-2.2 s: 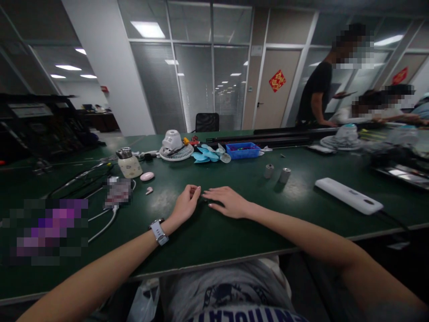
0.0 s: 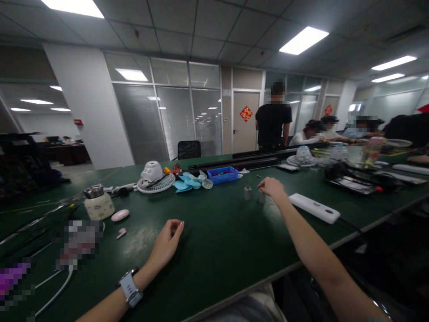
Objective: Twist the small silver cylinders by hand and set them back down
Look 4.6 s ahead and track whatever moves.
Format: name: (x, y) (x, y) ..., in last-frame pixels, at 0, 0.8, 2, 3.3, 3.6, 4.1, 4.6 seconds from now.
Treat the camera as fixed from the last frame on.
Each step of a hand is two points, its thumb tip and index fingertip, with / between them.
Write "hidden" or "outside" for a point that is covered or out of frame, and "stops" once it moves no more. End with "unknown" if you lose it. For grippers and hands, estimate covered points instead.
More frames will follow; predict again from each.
small silver metal cylinder: (247, 193) (248, 190) (194, 231) (239, 193) (245, 191) stops
left hand: (183, 223)/(182, 225) (184, 223)/(182, 225) (192, 224)/(184, 218) (184, 225)/(179, 222) (185, 225)/(179, 223) (185, 226)/(179, 223) (180, 223)/(176, 221)
right hand: (262, 189)/(258, 188) (242, 192)/(246, 188) (191, 248)/(189, 224) (234, 195)/(236, 190) (242, 191)/(245, 187) (246, 189)/(248, 184) (190, 244)/(182, 233)

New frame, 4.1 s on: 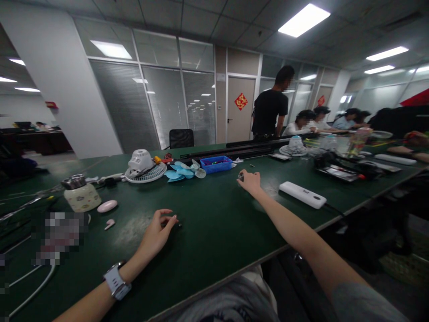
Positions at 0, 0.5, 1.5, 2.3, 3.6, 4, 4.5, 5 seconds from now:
small silver metal cylinder: (254, 184) (254, 184) hidden hidden (185, 224) (185, 224) (204, 214) (253, 186)
left hand: (177, 215)/(171, 213) (172, 212)/(167, 211) (174, 214)/(170, 212) (175, 214)/(170, 212) (187, 217)/(178, 206) (181, 216)/(170, 207) (183, 226)/(178, 212) (182, 226)/(178, 214)
right hand: (239, 178)/(242, 173) (183, 233)/(175, 223) (242, 172)/(242, 173) (246, 182)/(249, 175) (185, 236)/(183, 223) (185, 237)/(184, 223) (204, 226)/(203, 213) (251, 192)/(251, 185)

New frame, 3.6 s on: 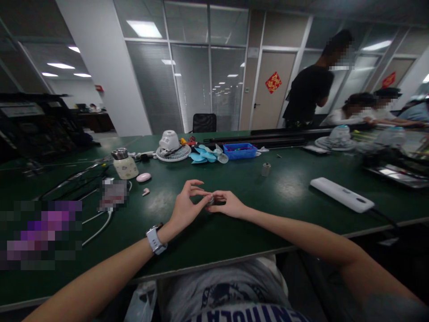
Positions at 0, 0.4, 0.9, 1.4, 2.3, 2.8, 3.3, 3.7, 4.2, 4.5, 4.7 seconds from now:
small silver metal cylinder: (210, 201) (211, 201) (228, 196) (280, 177) stops
left hand: (211, 196)/(202, 185) (205, 194)/(195, 185) (206, 204)/(201, 191) (205, 203)/(201, 193) (193, 186)/(191, 188) (188, 192)/(193, 194) (187, 196)/(190, 200) stops
right hand: (208, 212)/(206, 201) (208, 213)/(206, 201) (226, 207)/(224, 195) (276, 183)/(277, 175) (208, 208)/(202, 202) (208, 206)/(206, 205) (270, 162)/(270, 163) (277, 170)/(278, 170) (279, 171)/(280, 171) (277, 172)/(279, 171) (277, 178)/(278, 168)

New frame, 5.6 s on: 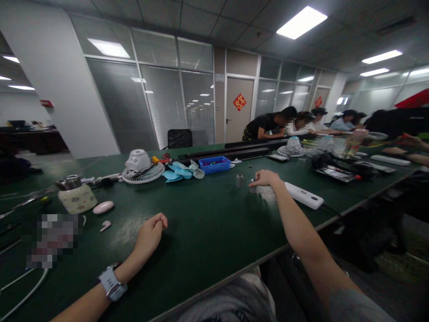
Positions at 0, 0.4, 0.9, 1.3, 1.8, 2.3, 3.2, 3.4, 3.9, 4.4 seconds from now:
small silver metal cylinder: (239, 181) (239, 181) (240, 179) (239, 177) (188, 218) (188, 220) (188, 218) (205, 203) (239, 181) (239, 183)
left hand: (162, 223)/(165, 228) (163, 222)/(166, 227) (163, 223)/(166, 228) (163, 223)/(166, 228) (176, 216)/(174, 206) (186, 216)/(178, 205) (180, 221)/(175, 209) (168, 217)/(171, 211) (165, 220)/(170, 217) (163, 221)/(168, 220)
right hand: (250, 186)/(256, 182) (238, 180)/(244, 170) (237, 181)/(240, 175) (236, 181)/(235, 174) (187, 229)/(182, 212) (185, 230)/(187, 214) (187, 230)/(184, 213) (201, 211)/(200, 198) (237, 183)/(238, 178) (191, 221)/(184, 209)

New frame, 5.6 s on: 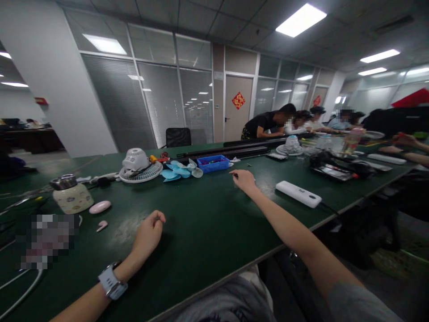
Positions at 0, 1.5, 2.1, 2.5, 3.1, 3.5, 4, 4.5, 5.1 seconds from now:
small silver metal cylinder: hidden hidden (251, 186) (233, 190) (182, 222) (181, 222) (195, 214) (250, 186) (249, 187)
left hand: (159, 222)/(163, 222) (161, 223)/(165, 224) (161, 222)/(165, 220) (161, 222)/(165, 218) (182, 214)/(173, 196) (174, 210)/(163, 197) (179, 226)/(175, 207) (180, 227)/(175, 208) (165, 210)/(163, 209)
right hand: (234, 175)/(230, 173) (237, 175)/(235, 174) (250, 188)/(247, 181) (232, 195)/(232, 189) (183, 230)/(179, 206) (182, 232)/(179, 210) (196, 221)/(191, 209) (248, 187)/(248, 181) (182, 230)/(171, 228)

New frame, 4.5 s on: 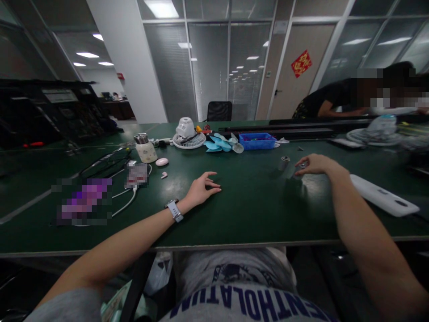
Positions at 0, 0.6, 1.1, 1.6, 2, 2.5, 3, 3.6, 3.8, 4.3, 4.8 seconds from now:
small silver metal cylinder: (284, 164) (284, 164) (284, 164) (284, 164) (284, 164) (284, 164) (284, 164) (285, 161) (280, 161) (226, 185) (225, 189)
left hand: (221, 191)/(218, 175) (210, 174)/(208, 173) (212, 175)/(207, 174) (212, 175)/(207, 174) (212, 176)/(208, 174) (212, 176)/(208, 175) (213, 177)/(208, 175) (213, 178)/(209, 175) (213, 178)/(209, 175) (224, 180)/(217, 169) (226, 180)/(216, 166)
right hand: (296, 172)/(297, 165) (223, 194)/(214, 189) (237, 184)/(230, 182) (302, 164)/(295, 159) (305, 163)/(297, 159) (304, 164)/(298, 160) (282, 161)/(287, 154) (280, 161)/(284, 157) (274, 161)/(277, 158) (223, 194)/(220, 178) (222, 196)/(225, 178)

